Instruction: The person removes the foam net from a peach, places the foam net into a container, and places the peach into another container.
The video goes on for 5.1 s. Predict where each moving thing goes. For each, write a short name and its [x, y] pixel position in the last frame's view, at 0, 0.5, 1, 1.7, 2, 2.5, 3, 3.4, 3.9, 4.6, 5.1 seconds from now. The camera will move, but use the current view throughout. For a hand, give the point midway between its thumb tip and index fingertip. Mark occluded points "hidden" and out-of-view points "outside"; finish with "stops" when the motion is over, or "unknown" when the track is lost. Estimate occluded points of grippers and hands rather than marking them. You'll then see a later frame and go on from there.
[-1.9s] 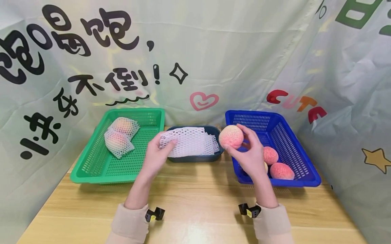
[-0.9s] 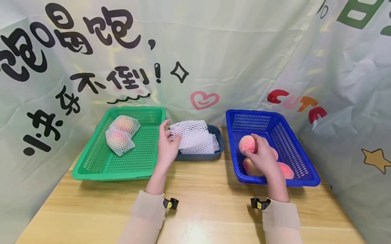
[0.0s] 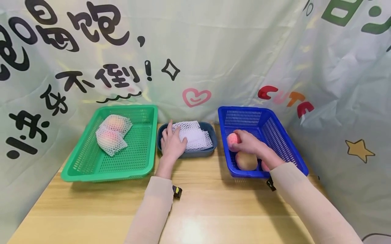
left hand: [186, 132] [190, 137] [191, 139] [190, 133] [190, 131] [178, 130] [158, 125] [141, 121] [127, 117] [122, 114] [124, 120]
right hand: [235, 140] [235, 143] [234, 142] [243, 138] [247, 145] [248, 163] [245, 175] stops

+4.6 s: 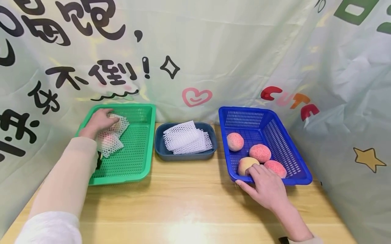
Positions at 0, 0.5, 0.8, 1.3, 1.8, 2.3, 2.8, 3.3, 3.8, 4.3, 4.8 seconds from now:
yellow peach: [114, 124] [114, 123] [115, 123] [114, 119] [110, 111] [116, 106] [128, 104] [140, 121] [165, 150] [185, 173] [187, 181]
white foam net: [118, 125] [117, 125] [118, 125] [117, 121] [115, 114] [120, 109] [133, 106] [145, 124] [168, 154] [188, 176] [189, 184]
left hand: [117, 113] [119, 119] [121, 121] [120, 116] [116, 108] [122, 102] [136, 100] [149, 118] [175, 150] [193, 174] [195, 182]

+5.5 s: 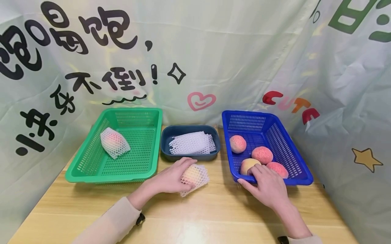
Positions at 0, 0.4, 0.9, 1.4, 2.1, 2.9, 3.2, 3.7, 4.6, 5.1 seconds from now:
left hand: [198, 174] [198, 173] [189, 166] [157, 160] [133, 175] [130, 183] stops
right hand: [248, 180] [249, 180] [248, 180] [248, 179] [248, 180] [248, 180] [248, 177] [236, 166] [197, 168] [188, 172]

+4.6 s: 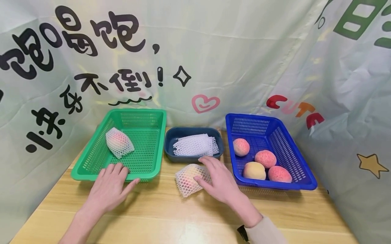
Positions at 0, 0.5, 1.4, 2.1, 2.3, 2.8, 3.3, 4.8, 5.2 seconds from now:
yellow peach: [192, 178] [192, 177] [191, 180] [195, 171] [198, 164] [206, 150] [209, 147] [197, 151] [194, 148]
white foam net: [192, 180] [190, 180] [187, 182] [191, 173] [193, 166] [201, 150] [203, 148] [195, 150] [195, 148]
left hand: [134, 180] [134, 181] [134, 181] [135, 180] [135, 180] [135, 179] [153, 158] [197, 144] [194, 142]
right hand: [200, 169] [191, 173] [188, 180] [193, 171] [195, 164] [202, 148] [206, 146] [196, 153] [208, 141]

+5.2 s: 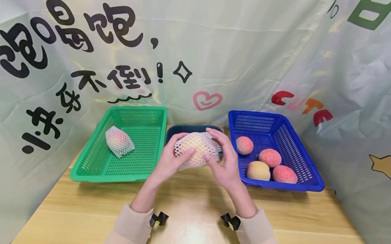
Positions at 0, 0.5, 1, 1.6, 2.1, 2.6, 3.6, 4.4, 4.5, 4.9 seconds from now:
yellow peach: [195, 150] [192, 144] [188, 144] [197, 149] [200, 150] [204, 148] [232, 142] [281, 138] [282, 138] [274, 139]
white foam net: [196, 150] [191, 145] [189, 145] [196, 150] [196, 150] [196, 147] [189, 144] [190, 127] [191, 128] [195, 137]
left hand: [195, 143] [188, 137] [187, 138] [197, 145] [196, 145] [195, 144] [185, 137] [182, 117] [180, 119] [188, 127]
right hand: [210, 142] [214, 145] [203, 150] [200, 153] [203, 152] [208, 149] [237, 139] [287, 132] [287, 133] [279, 135]

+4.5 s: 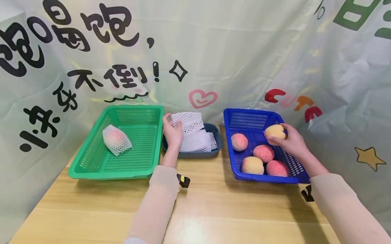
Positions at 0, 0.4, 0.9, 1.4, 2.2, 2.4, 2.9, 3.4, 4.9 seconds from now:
yellow peach: [275, 134] [268, 136] [263, 138] stops
white foam net: [187, 125] [191, 135] [194, 137] [195, 139] [194, 137] stops
left hand: [177, 117] [184, 125] [194, 128] [195, 134] [193, 126] [192, 125] [187, 128] [160, 128] [126, 130]
right hand: [279, 130] [273, 132] [269, 135] [269, 136] [273, 142] [271, 148] [266, 171] [261, 179] [261, 180]

